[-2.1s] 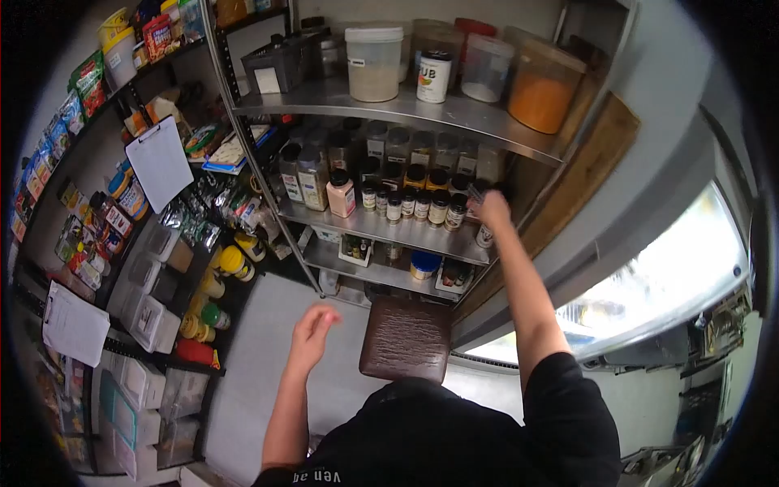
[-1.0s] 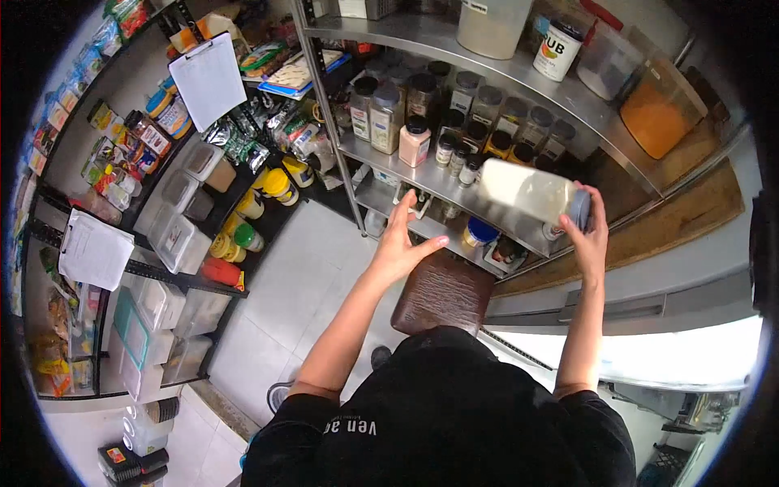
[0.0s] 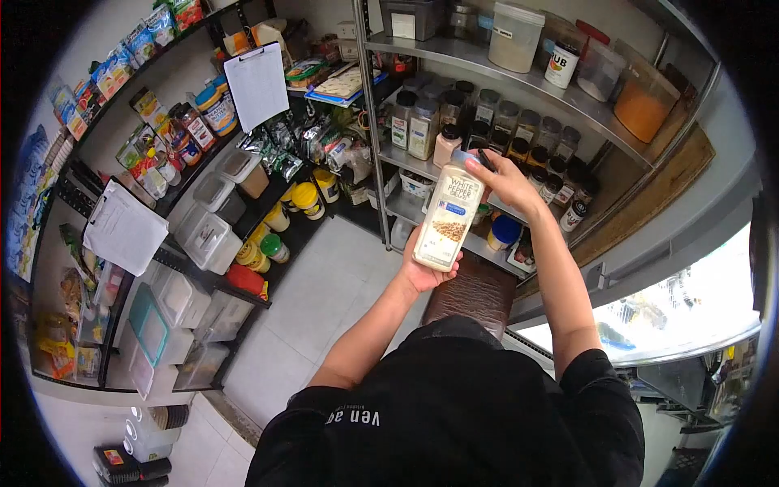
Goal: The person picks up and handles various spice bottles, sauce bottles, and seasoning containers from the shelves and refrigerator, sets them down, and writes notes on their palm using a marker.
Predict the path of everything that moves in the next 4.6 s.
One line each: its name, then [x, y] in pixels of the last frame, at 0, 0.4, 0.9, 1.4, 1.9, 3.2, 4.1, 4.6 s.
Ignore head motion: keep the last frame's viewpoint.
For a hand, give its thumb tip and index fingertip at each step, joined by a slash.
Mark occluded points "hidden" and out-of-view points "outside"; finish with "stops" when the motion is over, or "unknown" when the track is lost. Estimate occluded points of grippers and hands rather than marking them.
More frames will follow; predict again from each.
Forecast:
large white pepper container with gray lid: [449, 213] [451, 212] [459, 227] [528, 203] [585, 155] hidden hidden hidden
black marker: [484, 159] [487, 160] [492, 181] hidden hidden hidden hidden hidden
left hand: [419, 222]/[455, 233] [423, 222]/[457, 230] [426, 227]/[456, 237] [449, 226]/[463, 241] [441, 224]/[453, 232] [466, 190]/[474, 195] [510, 203]/[506, 187] [514, 131]/[510, 107]
right hand: [466, 163]/[475, 159] [468, 163]/[478, 158] [475, 181]/[486, 174] [534, 201]/[552, 176] [582, 160]/[598, 142] unknown

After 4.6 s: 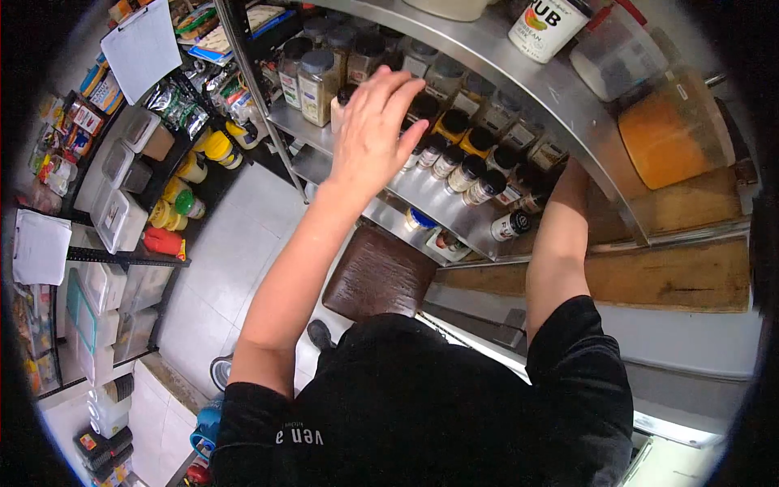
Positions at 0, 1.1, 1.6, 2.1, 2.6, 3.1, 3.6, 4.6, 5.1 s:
large white pepper container with gray lid: hidden [566, 163] [563, 153] [549, 158] [547, 161] [544, 164] [542, 167] [542, 160] hidden
left hand: [418, 128]/[416, 85] [396, 191]/[375, 152] unknown

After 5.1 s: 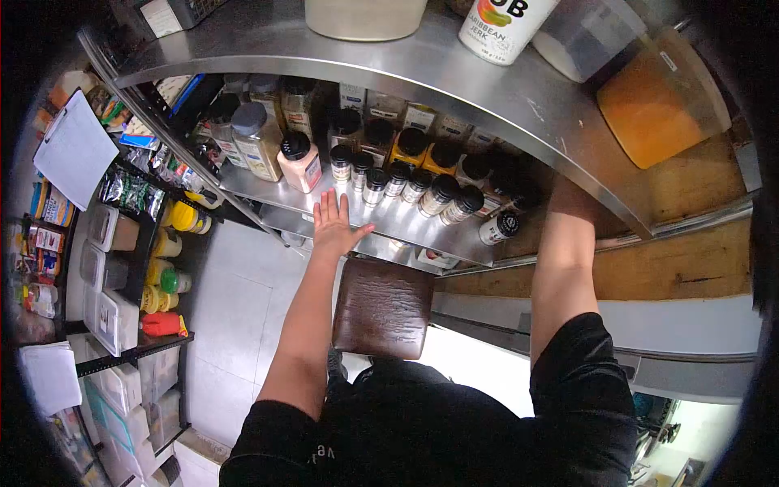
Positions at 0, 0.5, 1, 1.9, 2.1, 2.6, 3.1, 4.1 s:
black marker: hidden hidden hidden hidden [472, 263] [471, 253] [436, 244] [387, 326]

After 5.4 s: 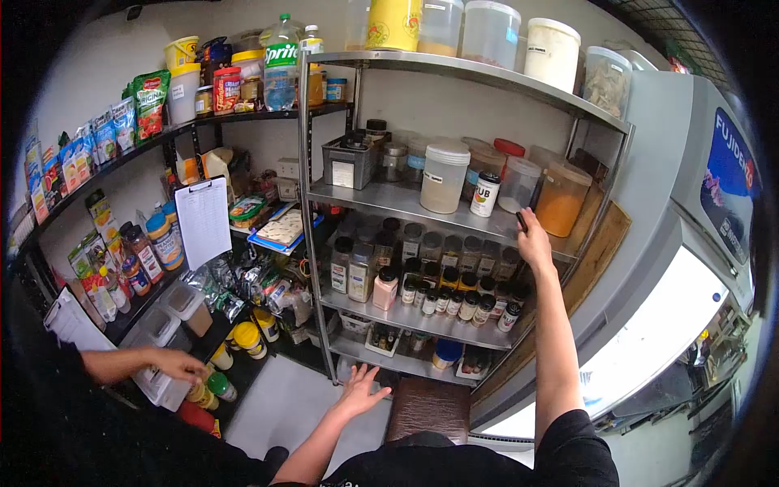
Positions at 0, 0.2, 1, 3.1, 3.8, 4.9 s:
black marker: [522, 222] [522, 224] hidden hidden [448, 470] [608, 415]
round white tub of pale powder: [551, 55] [551, 55] hidden [548, 213] [411, 473] [572, 418]
left hand: [390, 391]/[376, 366] [387, 392]/[372, 369] [429, 397]/[413, 380] [398, 393]/[428, 371] [377, 478]/[392, 463] [534, 430]/[536, 425]
right hand: [521, 225]/[524, 210] [521, 229]/[525, 213] [554, 83]/[579, 62] [599, 233]/[622, 181] outside/[418, 462] [594, 430]/[599, 400]

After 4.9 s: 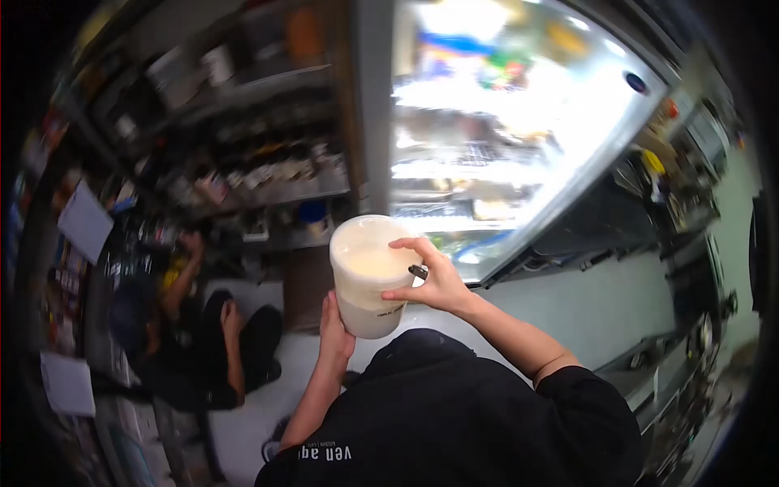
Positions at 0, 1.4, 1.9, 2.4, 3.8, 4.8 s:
black marker: [419, 272] hidden hidden hidden [406, 285] hidden
left hand: [328, 294]/[344, 285] [522, 240]/[517, 236] [509, 287]/[502, 282] [663, 304]/[663, 293] [388, 429]/[392, 419] [549, 361]/[555, 352]
right hand: [389, 297]/[395, 247] [630, 94]/[637, 90] [581, 81]/[587, 77] [544, 202]/[544, 194] [411, 290]/[416, 284] [585, 246]/[580, 215]

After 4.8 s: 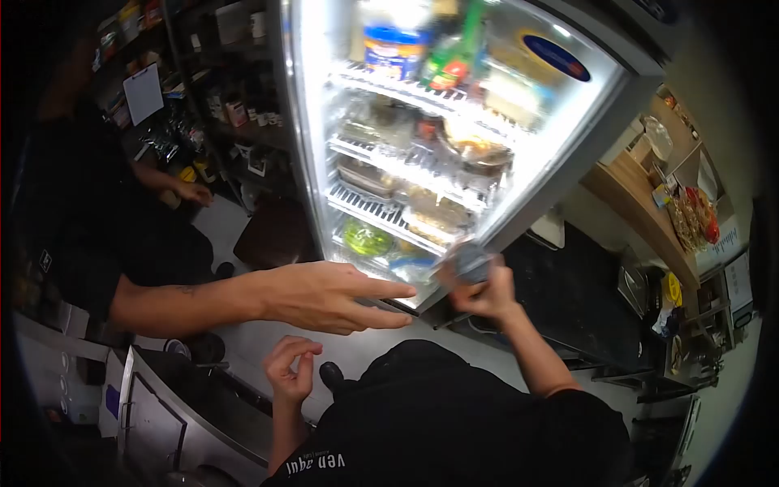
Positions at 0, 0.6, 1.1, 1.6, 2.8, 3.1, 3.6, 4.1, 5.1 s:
black marker: hidden hidden hidden hidden [268, 244] [265, 262] [245, 280] [237, 286] [250, 287]
clear spice jar with gray lid: [466, 268] [634, 158] [628, 151] hidden hidden hidden hidden hidden hidden
left hand: [308, 352]/[317, 347] [400, 370]/[406, 362] [381, 345]/[385, 335] [266, 297]/[270, 289] [198, 291]/[177, 278] [162, 328]/[150, 322] [159, 357]/[143, 349] [159, 356]/[155, 356] [157, 359]/[156, 359]
right hand: [465, 283]/[479, 246] [623, 159]/[634, 162] [615, 169]/[622, 168] [498, 310]/[500, 310] [262, 251]/[272, 247] [257, 268]/[270, 266] [237, 286]/[254, 284] [230, 293]/[244, 290] [242, 293]/[258, 292]

